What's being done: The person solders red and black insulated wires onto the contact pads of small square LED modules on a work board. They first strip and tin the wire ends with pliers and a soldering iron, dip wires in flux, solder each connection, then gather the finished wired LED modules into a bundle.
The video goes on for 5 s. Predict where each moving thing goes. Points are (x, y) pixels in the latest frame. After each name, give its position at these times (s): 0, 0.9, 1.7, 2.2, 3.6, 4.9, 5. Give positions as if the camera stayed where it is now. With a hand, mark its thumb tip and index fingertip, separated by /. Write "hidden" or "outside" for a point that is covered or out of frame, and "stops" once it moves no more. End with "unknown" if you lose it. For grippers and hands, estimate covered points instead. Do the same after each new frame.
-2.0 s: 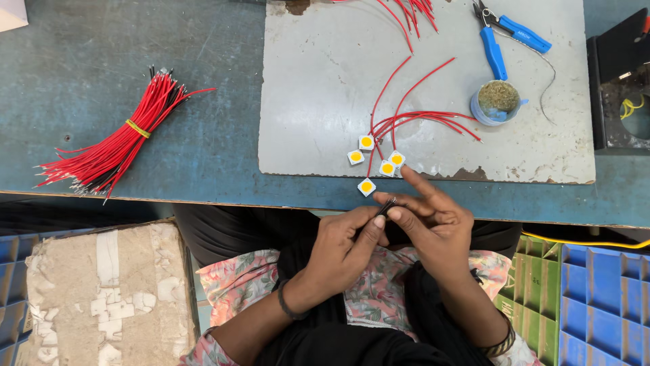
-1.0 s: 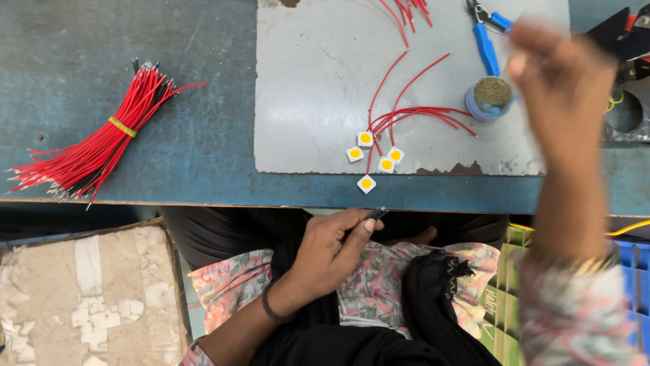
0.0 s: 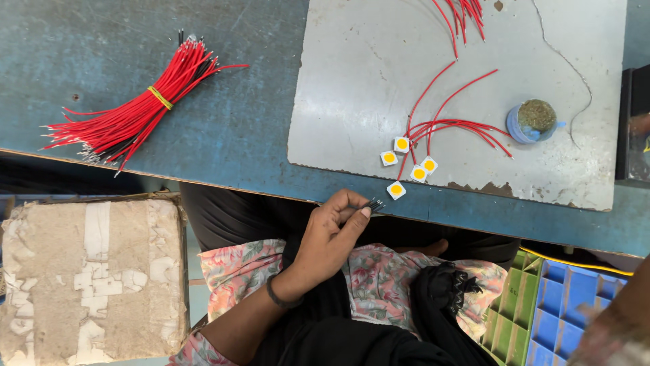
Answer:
small bunch of black wires: (366, 208) (358, 223) (360, 230) (360, 230) (366, 229) stops
blue-handled wire cutters: (507, 111) (410, 244) (413, 249) (414, 251) (412, 246) stops
left hand: (367, 211)/(367, 214) (372, 219)/(375, 213) (377, 228)/(381, 225) (377, 228)/(381, 225) (381, 228)/(380, 222) stops
right hand: (637, 167)/(625, 129) (410, 255)/(388, 240) (409, 263)/(390, 241) (407, 263)/(388, 243) (408, 257)/(386, 233) stops

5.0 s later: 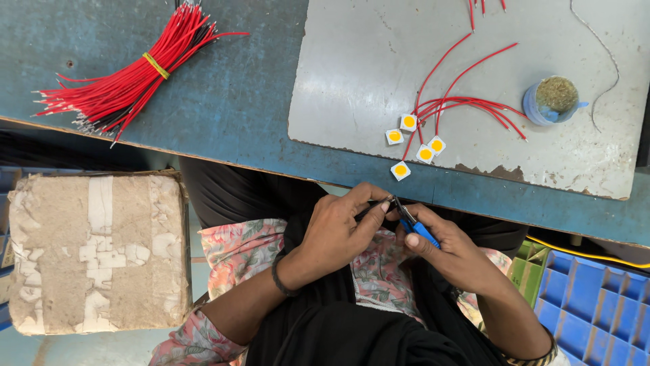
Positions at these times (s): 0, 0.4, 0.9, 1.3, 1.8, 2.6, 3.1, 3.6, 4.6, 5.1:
small bunch of black wires: (369, 209) (364, 211) (362, 216) (368, 222) (367, 223) (365, 221) (353, 201) (346, 196) (352, 191) (348, 191)
blue-handled wire cutters: (415, 228) (408, 226) (409, 234) (414, 235) (413, 235) (410, 232) (413, 231) (398, 227) (539, 97) (619, 23)
left hand: (384, 207)/(386, 200) (378, 209)/(379, 202) (374, 209)/(380, 203) (378, 216)/(381, 211) (377, 218)/(376, 213) (374, 217)/(371, 219) (355, 198)/(352, 207) (355, 194)/(354, 201) (359, 196)/(362, 195) (356, 194)/(356, 192)
right hand: (408, 239)/(389, 220) (400, 232)/(384, 224) (408, 248)/(386, 227) (409, 247)/(389, 223) (404, 246)/(387, 224) (401, 242)/(388, 228) (414, 237)/(391, 227) (397, 235)/(375, 221) (613, 16)/outside outside

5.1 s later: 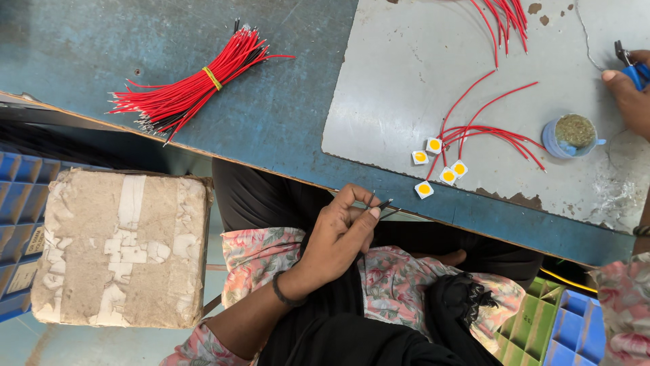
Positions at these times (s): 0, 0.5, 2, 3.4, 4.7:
small bunch of black wires: (368, 207) (372, 205) (381, 228) (363, 227) (414, 221)
blue-handled wire cutters: (634, 71) (640, 133) (423, 249) (433, 248) (635, 79)
left hand: (375, 211)/(375, 209) (383, 212)/(383, 208) (394, 229)/(400, 213) (376, 227)/(379, 217) (412, 229)/(418, 232)
right hand: (588, 48)/(612, 26) outside/(636, 106) (426, 258)/(410, 240) (448, 257)/(421, 238) (431, 237)/(425, 217)

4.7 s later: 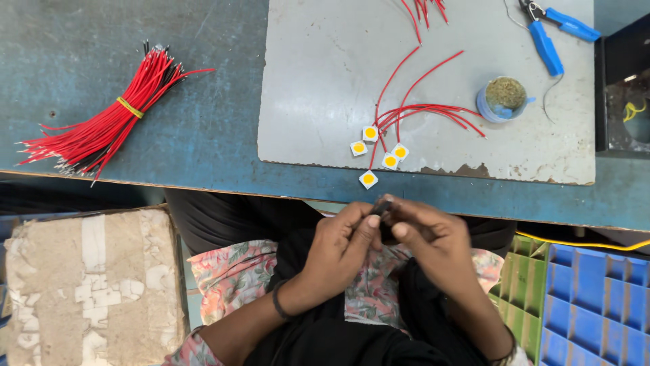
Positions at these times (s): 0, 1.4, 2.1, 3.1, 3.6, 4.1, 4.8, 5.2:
small bunch of black wires: (379, 209) (521, 202) (437, 236) hidden hidden hidden (392, 107) (386, 111)
left hand: (375, 218)/(383, 219) (325, 112)/(290, 68) (340, 125)/(313, 77) (400, 107)/(413, 85) unknown
right hand: (398, 222)/(390, 203) (553, 201)/(537, 202) (465, 214)/(452, 214) unknown

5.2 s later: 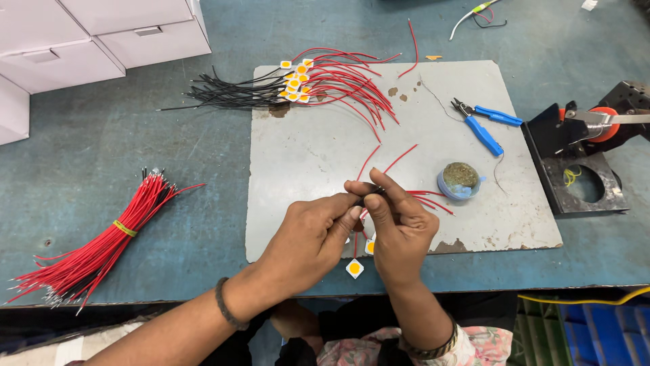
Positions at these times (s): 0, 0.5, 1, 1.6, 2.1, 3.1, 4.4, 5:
small bunch of black wires: (362, 200) (363, 200) (345, 211) (341, 229) (327, 240) (332, 236) (327, 234) (323, 232)
small blue flux cup: (459, 180) (459, 180) (459, 180) (449, 204) (401, 236) (399, 236) (400, 231) (401, 230)
left hand: (360, 212)/(362, 209) (358, 211)/(360, 199) (337, 220)/(336, 210) (366, 231)/(358, 237) (368, 243)/(359, 248) (376, 237)/(363, 244) (367, 234)/(352, 244) (361, 234)/(353, 242)
right hand: (369, 198)/(373, 173) (370, 198)/(377, 169) (441, 201)/(481, 157) (430, 223)/(499, 168) (391, 261)/(464, 209) (388, 260)/(466, 207) (386, 254)/(463, 207) (387, 253)/(464, 204)

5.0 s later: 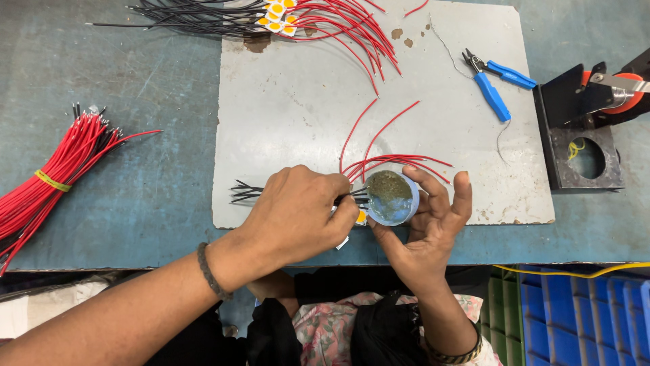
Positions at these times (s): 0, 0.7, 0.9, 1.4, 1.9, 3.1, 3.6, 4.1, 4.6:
small bunch of black wires: (305, 195) (312, 195) (312, 193) (319, 190) (327, 192) (334, 191) (338, 192) (325, 178) (265, 180)
small blue flux cup: (390, 197) (391, 196) (392, 195) (389, 195) (389, 196) (391, 197) (390, 198) (400, 193) (525, 181)
left hand: (347, 200)/(337, 208) (352, 197)/(343, 194) (346, 194)/(338, 193) (349, 194)/(332, 197) (356, 195)/(341, 193) (360, 193)/(344, 189) (364, 195)/(350, 190) (352, 179)/(338, 174) (303, 195)/(299, 184)
right hand: (371, 219)/(462, 172) (372, 220)/(465, 172) (372, 219)/(464, 170) (370, 219)/(463, 169) (370, 219)/(468, 172) (371, 220)/(474, 176) (370, 221)/(472, 177) (382, 216)/(487, 167) (499, 194)/(590, 166)

